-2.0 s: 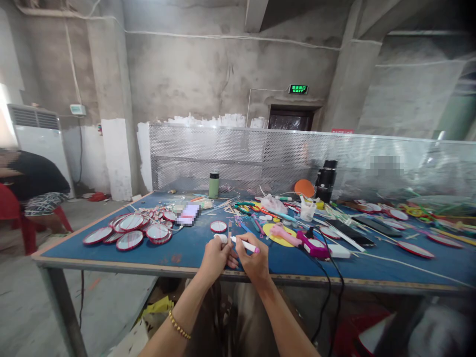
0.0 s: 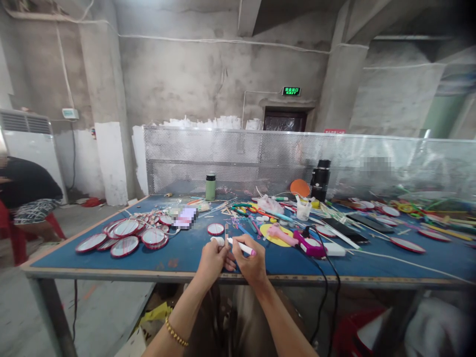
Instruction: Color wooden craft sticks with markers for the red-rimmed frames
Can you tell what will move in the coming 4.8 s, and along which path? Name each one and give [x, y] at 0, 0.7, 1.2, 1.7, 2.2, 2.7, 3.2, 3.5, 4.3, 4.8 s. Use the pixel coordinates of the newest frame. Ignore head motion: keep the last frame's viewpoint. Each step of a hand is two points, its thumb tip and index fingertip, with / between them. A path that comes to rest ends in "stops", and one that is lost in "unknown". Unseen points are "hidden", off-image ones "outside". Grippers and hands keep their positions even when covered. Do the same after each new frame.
white marker with pink end: [242, 246] [244, 246] [284, 238] [256, 225] [250, 228] stops
pink marker: hidden hidden hidden hidden hidden hidden hidden hidden [260, 215] [262, 239]
right hand: [236, 240]/[232, 244] [237, 240]/[234, 245] [270, 235]/[266, 232] [254, 223]/[246, 222] [258, 216]/[253, 216] [252, 224]/[253, 219] unknown

